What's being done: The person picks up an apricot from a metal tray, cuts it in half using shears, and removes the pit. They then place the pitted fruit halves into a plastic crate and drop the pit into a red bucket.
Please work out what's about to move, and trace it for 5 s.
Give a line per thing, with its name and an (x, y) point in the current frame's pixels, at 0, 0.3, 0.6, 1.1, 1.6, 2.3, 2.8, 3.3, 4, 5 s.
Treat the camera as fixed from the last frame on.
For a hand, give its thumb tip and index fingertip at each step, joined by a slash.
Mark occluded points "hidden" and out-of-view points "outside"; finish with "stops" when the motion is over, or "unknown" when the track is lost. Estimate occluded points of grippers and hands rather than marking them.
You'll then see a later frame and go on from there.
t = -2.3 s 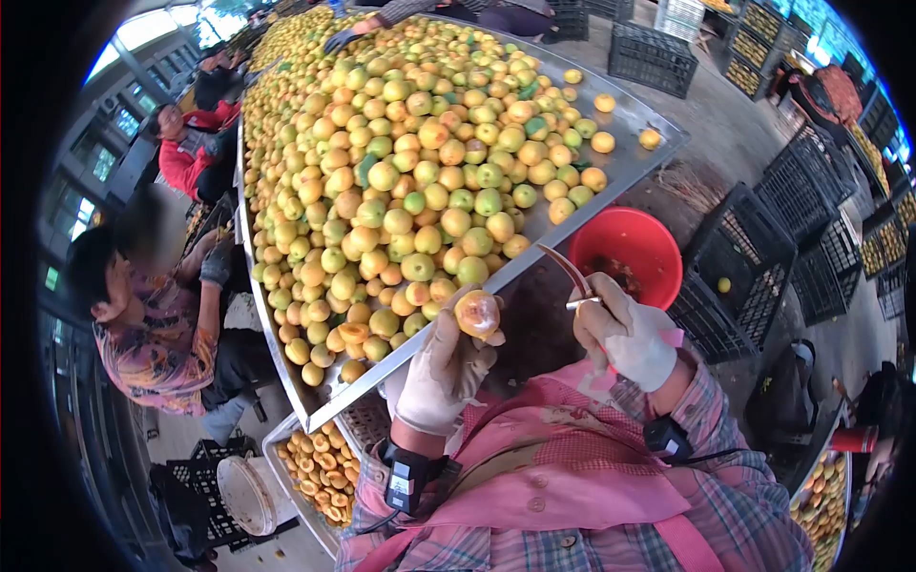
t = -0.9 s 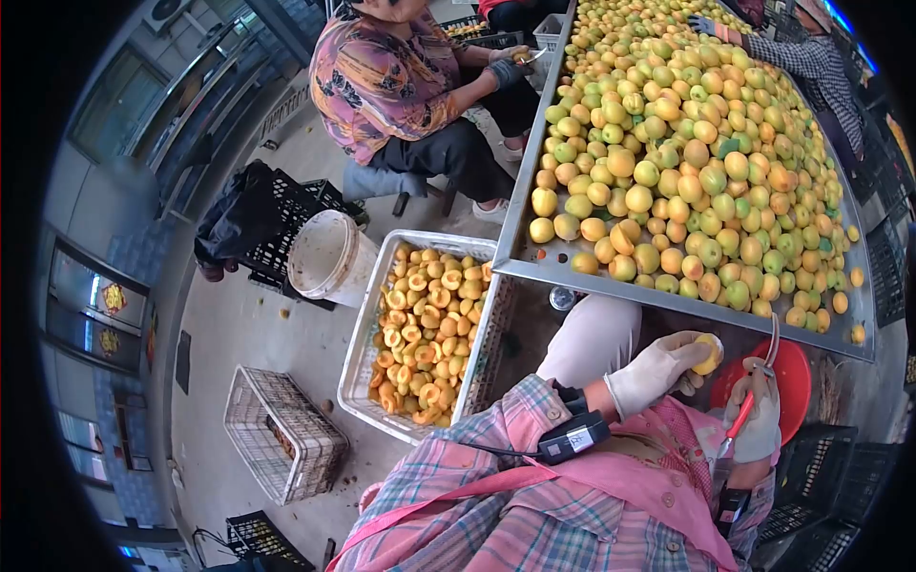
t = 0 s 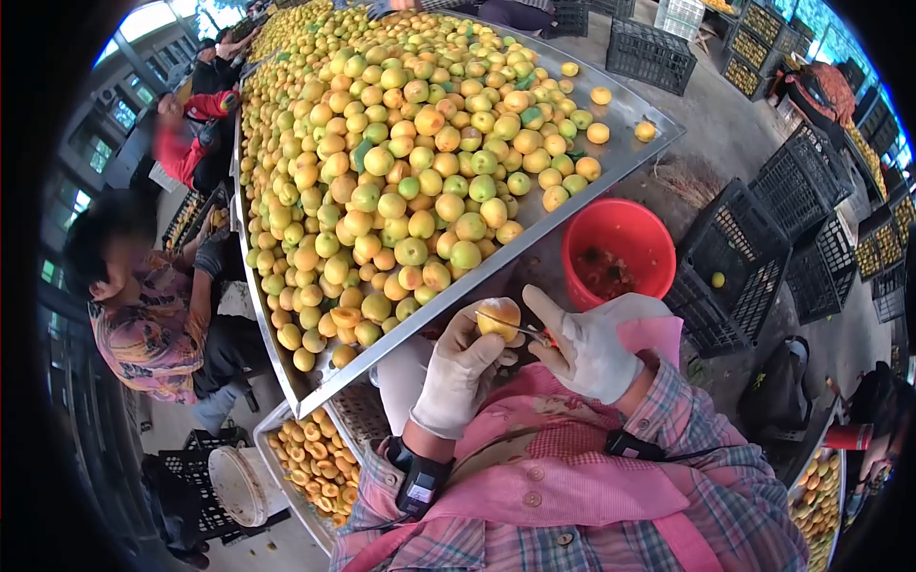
red-handled curved fruit knife: (532, 335) (536, 339) (542, 342) (537, 334) (529, 329) (545, 320) (533, 342) (519, 333) (474, 365) (437, 349)
yellow-orange apricot: (498, 320) (516, 327) (518, 327) (522, 329) (512, 325) (536, 360) (483, 323) (375, 363) (298, 500) hidden
left hand: (497, 339)/(502, 304) (513, 343)/(521, 313) (513, 343)/(526, 315) (533, 354)/(519, 313) (517, 344)/(503, 310) (520, 364)/(536, 336) (438, 309)/(492, 309) (337, 363)/(377, 341) (296, 488)/(290, 499) (363, 352)/(364, 302)
right hand: (534, 346)/(531, 285) (547, 354)/(543, 292) (553, 359)/(552, 298) (549, 353)/(549, 293) (541, 347)/(538, 289) (550, 334)/(546, 284) (529, 359)/(523, 312) (513, 357)/(492, 320) (460, 370)/(453, 355) (429, 365)/(426, 311)

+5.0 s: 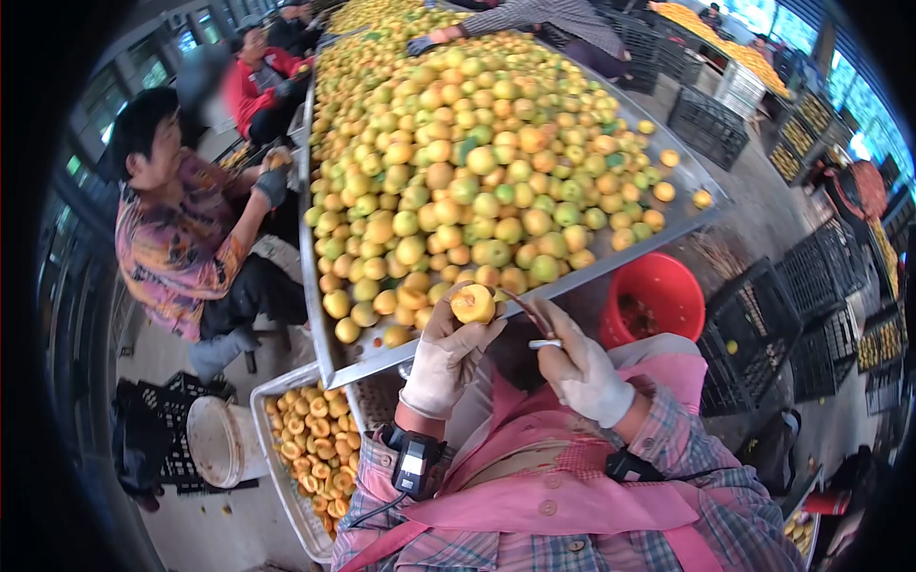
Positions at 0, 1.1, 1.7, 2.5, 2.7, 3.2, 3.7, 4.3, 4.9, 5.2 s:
red-handled curved fruit knife: (545, 337) (591, 334) (589, 330) (587, 325) (590, 327) (593, 328) (595, 336) (595, 331) (598, 341) (602, 342)
yellow-orange apricot: (474, 303) (567, 308) (561, 308) (573, 313) (576, 314) (579, 313) (580, 322) (583, 325) (584, 330) (587, 333)
left hand: (477, 325)/(473, 282) (576, 318)/(575, 302) (570, 305)/(571, 301) (581, 315)/(583, 305) (591, 320)/(581, 304) (591, 324)/(578, 306) (584, 339)/(579, 310) (594, 337)/(579, 313) (589, 344)/(583, 317) (591, 349)/(582, 314)
right hand: (540, 350)/(539, 302) (575, 336)/(591, 285) (568, 340)/(588, 287) (581, 340)/(590, 295) (583, 343)/(593, 295) (584, 342)/(600, 294) (586, 351)/(598, 303) (590, 349)/(596, 306) (592, 353)/(588, 317) (601, 354)/(591, 320)

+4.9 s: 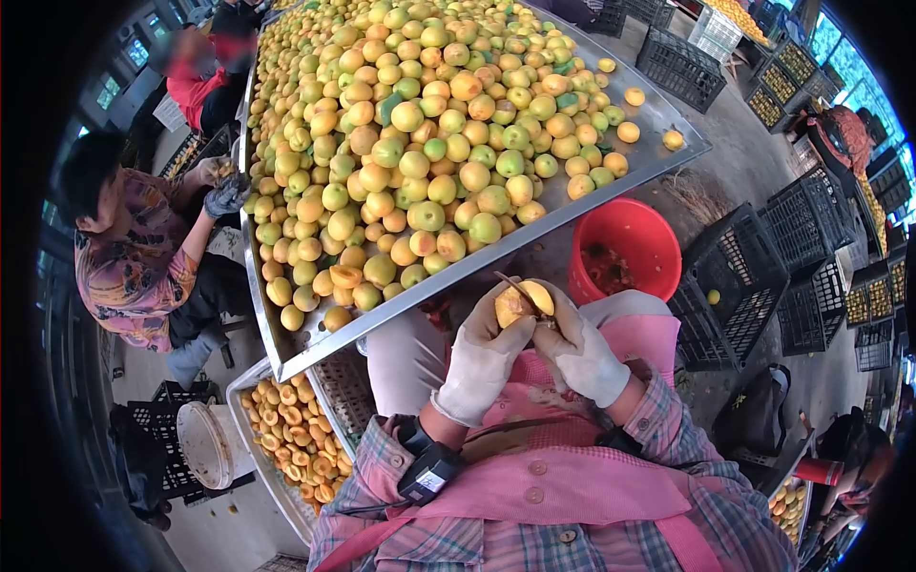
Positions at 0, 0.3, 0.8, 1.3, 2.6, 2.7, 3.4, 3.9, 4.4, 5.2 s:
red-handled curved fruit knife: (541, 315) (546, 316) (569, 314) (440, 343) (569, 306) (566, 316) (656, 262) (543, 324) (566, 308) hidden
yellow-orange apricot: (522, 303) (526, 307) (505, 315) (395, 377) (494, 359) (501, 360) (528, 355) (490, 341) (526, 316) (336, 281)
left hand: (528, 321)/(522, 287) (529, 328)/(521, 284) (517, 334)/(515, 293) (407, 388)/(404, 359) (529, 376)/(520, 345) (539, 378)/(531, 349) (552, 379)/(551, 345) (510, 351)/(508, 329) (548, 312)/(546, 315) (344, 274)/(333, 270)
right hand: (534, 330)/(528, 286) (544, 332)/(532, 290) (572, 309)/(547, 309) (420, 340)/(406, 333) (509, 310)/(498, 281) (503, 322)/(487, 306) (633, 239)/(601, 221) (521, 335)/(504, 320) (538, 330)/(529, 313) (651, 375)/(645, 376)

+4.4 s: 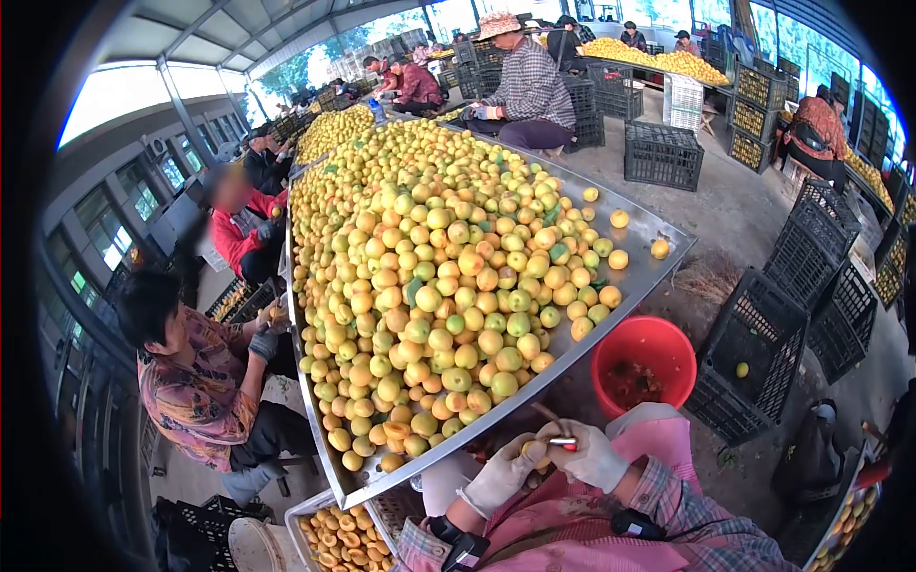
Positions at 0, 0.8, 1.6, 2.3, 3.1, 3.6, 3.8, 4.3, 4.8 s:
red-handled curved fruit knife: (564, 439) hidden hidden hidden (700, 423) hidden hidden hidden (671, 364)
yellow-orange apricot: (532, 450) (388, 434) (361, 443) (361, 443) (350, 449) (353, 452) (355, 448) (358, 449) (343, 548)
red plastic bucket: (644, 368) (644, 368) (644, 368) (644, 368) (644, 368) (638, 366) (604, 382) (578, 397) (578, 397)
left hand: (545, 446)/(552, 446) (394, 428)/(385, 425) (363, 428)/(361, 433) (362, 431)/(361, 434) (351, 435)/(347, 435) (352, 440)/(348, 440) (354, 438)/(350, 439) (360, 441)/(353, 441) (346, 539)/(329, 544)
right hand: (543, 458)/(536, 447) (690, 465)/(686, 467) (640, 421)/(636, 420) (616, 437)/(614, 436) (689, 428)/(686, 429) (667, 397)/(671, 398) (647, 397)/(646, 398) (657, 392)/(650, 396) (665, 337)/(652, 326)

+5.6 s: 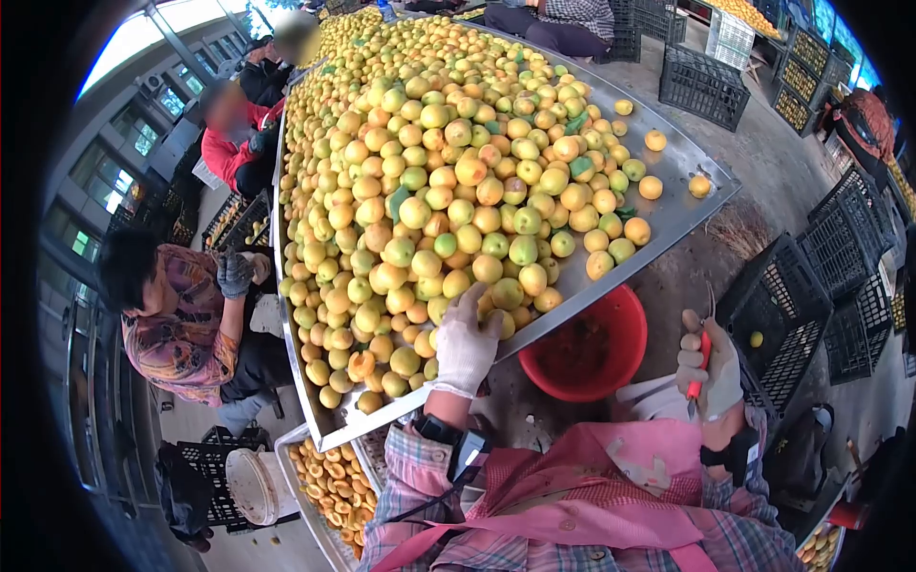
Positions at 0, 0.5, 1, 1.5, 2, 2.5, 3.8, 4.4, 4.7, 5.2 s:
red-handled curved fruit knife: (704, 347) (700, 334) (631, 380) (554, 441) (556, 454) (567, 455) (572, 450) (561, 450) (570, 450) (571, 445)
yellow-green apricot: hidden hidden (504, 364) (509, 433) (521, 438) (527, 446) (539, 445) (526, 444) (533, 441) (536, 438)
left hand: (501, 315)/(483, 287) (509, 268)/(481, 256) (470, 379)/(495, 332) (493, 460)/(519, 389) (504, 460)/(530, 399) (529, 472)/(534, 406) (568, 469)/(539, 417) (546, 472)/(527, 414) (568, 468)/(526, 407) (567, 463)/(526, 412)
right hand: (712, 320)/(691, 315) (705, 315)/(684, 311) (632, 370)/(606, 354) (543, 457)/(549, 389) (552, 467)/(559, 402) (552, 467)/(557, 405) (556, 465)/(562, 403) (546, 464)/(552, 405) stops

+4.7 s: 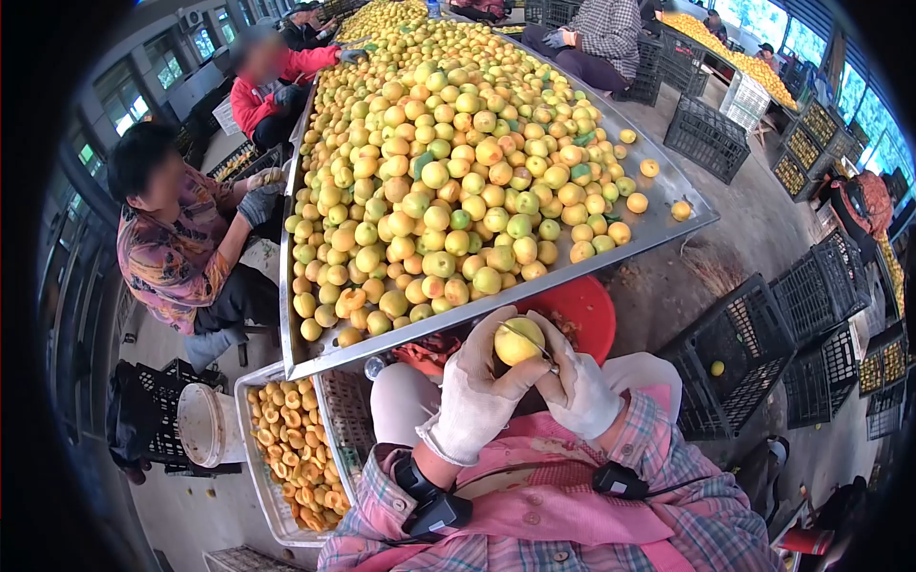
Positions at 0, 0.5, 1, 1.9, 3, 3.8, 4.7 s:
red-handled curved fruit knife: (548, 360) (548, 359) (541, 358) (537, 376) (559, 380) (554, 379) (550, 385)
yellow-green apricot: (518, 340) (520, 340) (516, 340) (516, 363) (532, 362) stops
left hand: (548, 362)/(514, 315) (546, 365)/(514, 318) (543, 365)/(514, 318) (543, 379)/(525, 355) (560, 388)/(540, 344) (542, 376)/(525, 339) (546, 381)/(521, 339)
right hand: (527, 372)/(539, 311) (527, 370)/(538, 312) (523, 372)/(537, 314) (516, 403)/(509, 346) (535, 401)/(543, 323) (525, 395)/(527, 339) (526, 393)/(528, 334)

